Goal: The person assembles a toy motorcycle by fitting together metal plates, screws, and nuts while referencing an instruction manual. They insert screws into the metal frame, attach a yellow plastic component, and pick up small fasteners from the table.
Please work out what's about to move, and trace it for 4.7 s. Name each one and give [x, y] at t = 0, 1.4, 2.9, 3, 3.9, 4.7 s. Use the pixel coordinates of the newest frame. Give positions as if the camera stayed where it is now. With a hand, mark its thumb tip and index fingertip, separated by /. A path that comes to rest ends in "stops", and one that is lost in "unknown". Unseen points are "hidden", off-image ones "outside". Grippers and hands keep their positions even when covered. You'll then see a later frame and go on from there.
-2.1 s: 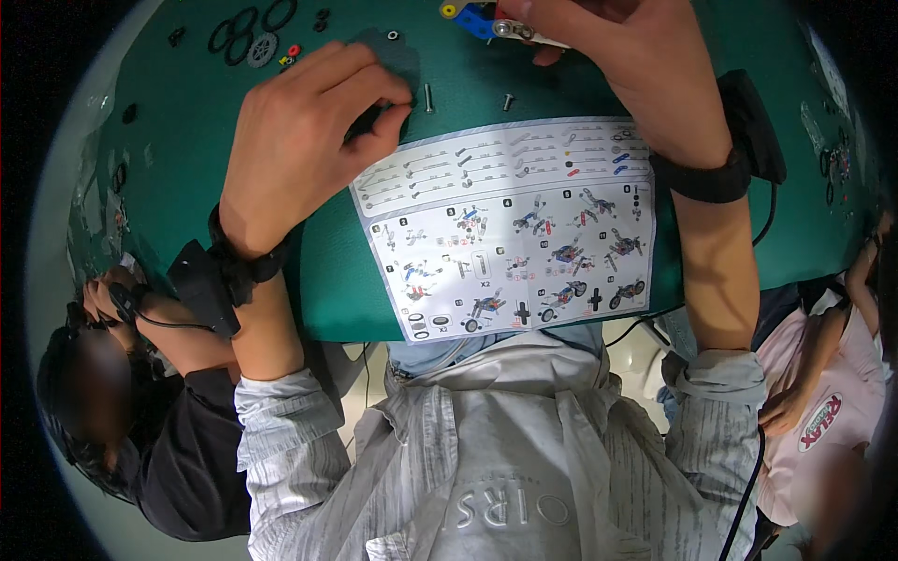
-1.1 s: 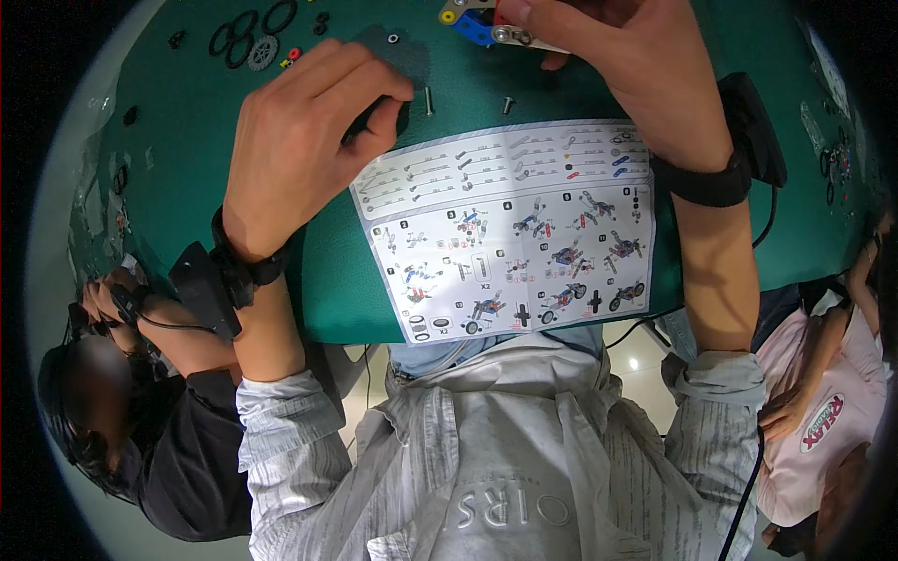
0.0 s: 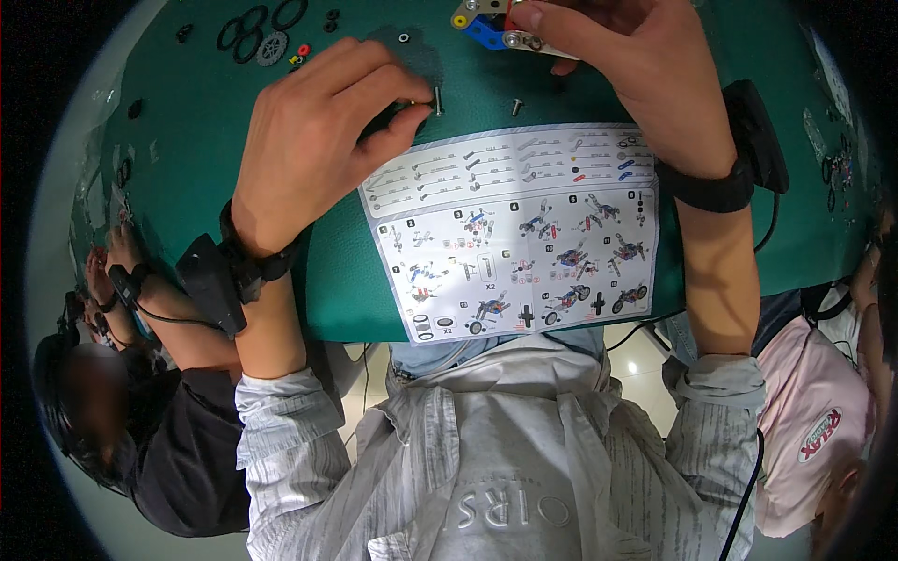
toy motorcycle frame with red and blue plates: [502, 27] [540, 13] [536, 5] [538, 5] [530, 8] [527, 9]
small yellow plastic piece: hidden [219, 18] [364, 49] [364, 47] hidden [402, 60]
left hand: [399, 113]/[407, 94] [225, 19]/[223, 8] [374, 50]/[349, 39] [376, 50]/[349, 37] [383, 67]/[384, 43] [389, 72]/[392, 48]
right hand: [517, 16]/[522, 0] [558, 7]/outside outside outside [558, 2]/outside [538, 0]/outside

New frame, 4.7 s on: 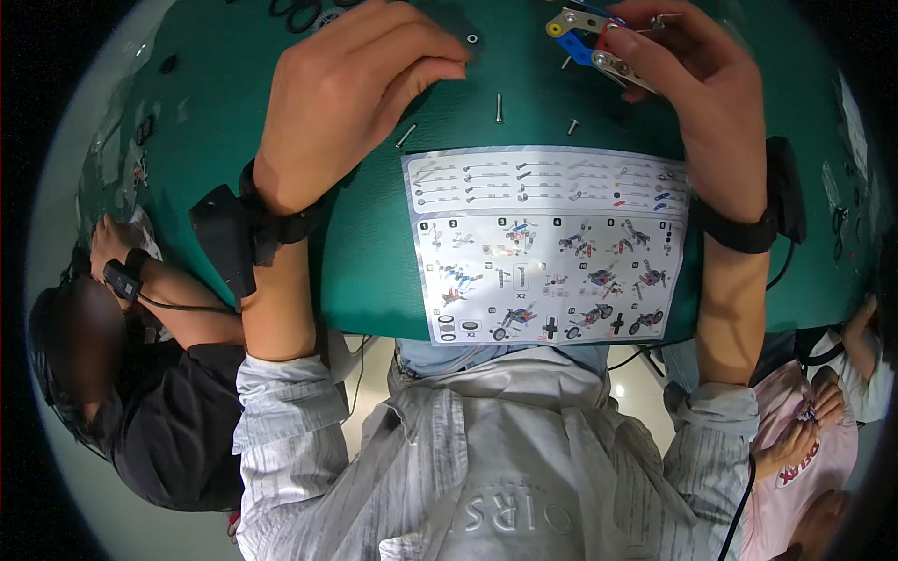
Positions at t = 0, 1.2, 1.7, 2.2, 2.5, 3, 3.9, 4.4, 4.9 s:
toy motorcycle frame with red and blue plates: [593, 38] [584, 38] [585, 39] [581, 39] [584, 39] [584, 39] [579, 40] stops
small yellow plastic piece: [463, 65] hidden hidden [419, 33] [431, 41] [452, 64] [456, 93] [466, 97] [467, 96]
left hand: [447, 74]/[456, 50] [434, 64]/[408, 60] [419, 44]/[407, 47] [398, 49]/[387, 23] [407, 57]/[398, 31] [430, 76]/[432, 50] [433, 107]/[431, 88] [445, 112]/[453, 90] [445, 105]/[465, 86]
right hand: [608, 32]/[616, 23] [600, 35]/[604, 19] [604, 38]/[606, 22] [600, 35]/[601, 22] [605, 36]/[603, 19] [605, 35]/[606, 20] [601, 36]/[601, 24] [594, 39]/[594, 25] [589, 39]/[593, 27]

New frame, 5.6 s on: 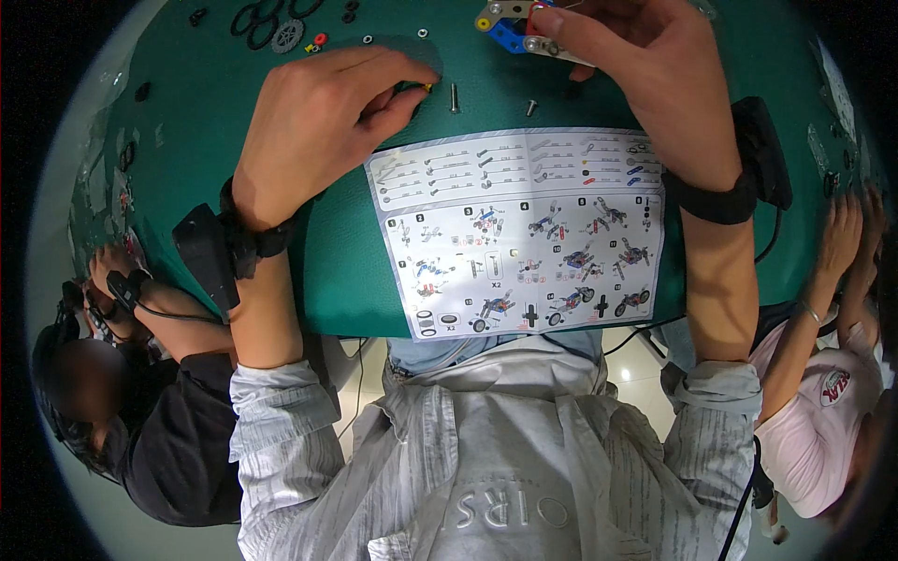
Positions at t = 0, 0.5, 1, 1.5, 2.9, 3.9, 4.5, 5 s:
toy motorcycle frame with red and blue plates: [523, 27] [523, 27] [526, 26] [524, 25] [548, 12] [537, 11] stops
left hand: [409, 100]/[427, 79] [407, 99]/[427, 76] [410, 96]/[419, 80] [409, 93]/[415, 78] [330, 93]/[305, 80] [330, 86]/[319, 80] [341, 80]/[323, 68] [343, 80]/[325, 69]
right hand: [541, 20]/[546, 6] [542, 20]/[547, 5] [540, 22]/[547, 5] [532, 12]/[543, 0] [566, 8]/outside [552, 2]/outside stops

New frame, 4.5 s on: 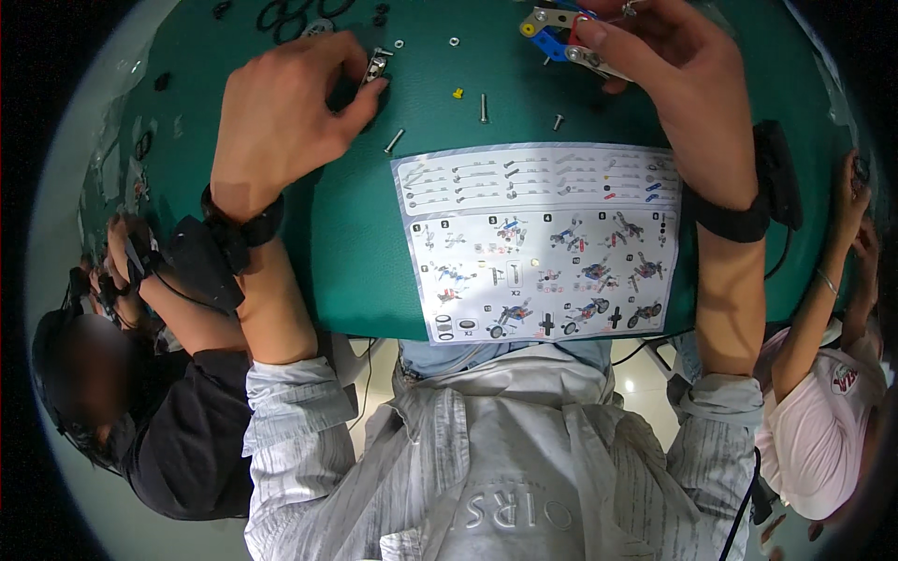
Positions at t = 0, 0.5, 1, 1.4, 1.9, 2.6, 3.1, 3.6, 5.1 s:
left hand: [369, 87]/[351, 74] [371, 87]/[353, 75] [375, 75]/[375, 54] [387, 79]/[391, 65] [391, 80]/[389, 68] [386, 79]/[389, 63] [388, 79]/[391, 64] [385, 78]/[392, 61] [385, 74]/[396, 56]

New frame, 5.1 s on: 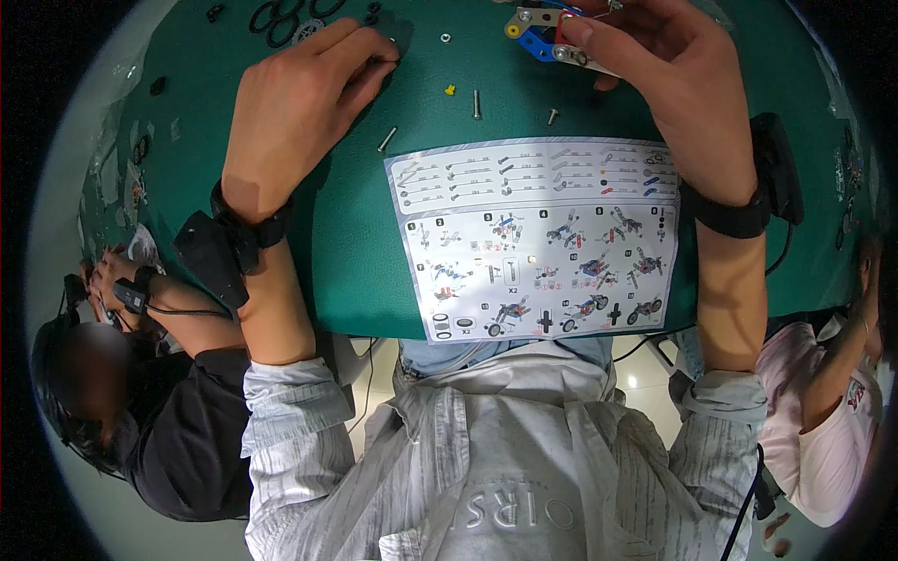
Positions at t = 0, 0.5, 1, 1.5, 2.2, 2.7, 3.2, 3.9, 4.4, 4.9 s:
toy motorcycle frame with red and blue plates: [553, 35] [552, 33] [553, 34] [524, 80] [496, 77] [484, 127] [521, 105] [540, 50] [545, 75] [543, 80]
left hand: [376, 72]/[386, 54] [375, 72]/[383, 53] [378, 72]/[386, 54] [393, 77]/[402, 40] [445, 107]/[448, 60] [431, 90]/[458, 73] [444, 76]/[478, 33] [450, 95]/[446, 52] [458, 108]/[462, 82] [459, 130]/[468, 104]
right hand: [567, 26]/[574, 13] [569, 27]/[575, 14] [569, 31]/[576, 17] [553, 89]/[550, 49] [554, 114]/[524, 35] [538, 143]/[496, 70] [533, 128]/[522, 87] [550, 93]/[541, 8] [553, 96]/[529, 34] [554, 101]/[534, 51]

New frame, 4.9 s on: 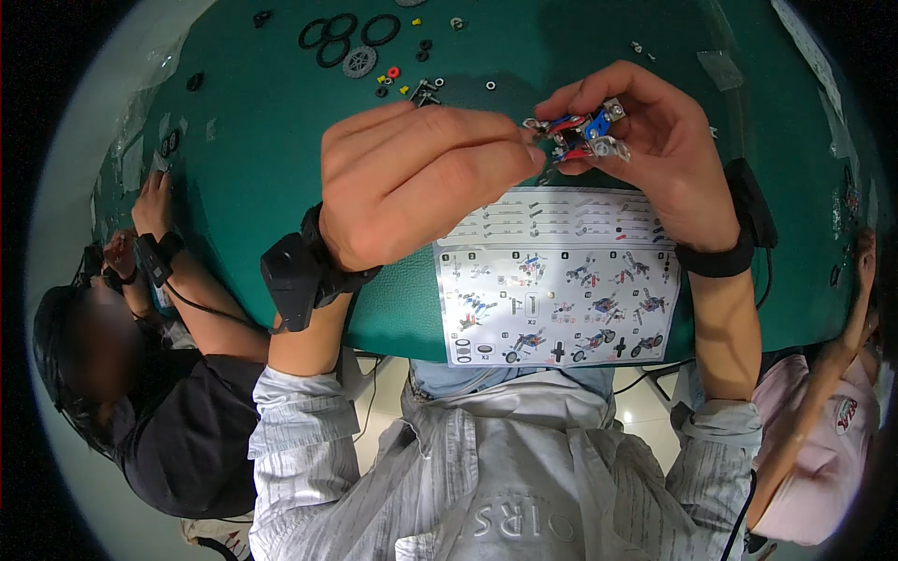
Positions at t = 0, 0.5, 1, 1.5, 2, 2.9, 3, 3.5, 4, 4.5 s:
toy motorcycle frame with red and blue plates: [579, 136] [575, 111] [567, 111] [560, 117] [585, 101] [570, 117] [568, 119] [566, 119] [512, 149] [527, 155]
left hand: [504, 173]/[518, 154] [479, 134]/[498, 112] [504, 154]/[522, 139] [518, 176]/[537, 155] [487, 136]/[501, 127] [493, 126]/[484, 97] [491, 128]/[492, 100] [492, 140]/[498, 114] [489, 151]/[481, 122] [512, 157]/[501, 131]
right hand: [585, 153]/[573, 107] [584, 128]/[566, 69] [590, 113]/[550, 55] [584, 130]/[535, 77] [602, 125]/[586, 59] [581, 133]/[565, 76] [579, 135]/[560, 80] [578, 114]/[553, 77] [554, 243]/[512, 120] [553, 187]/[534, 128]

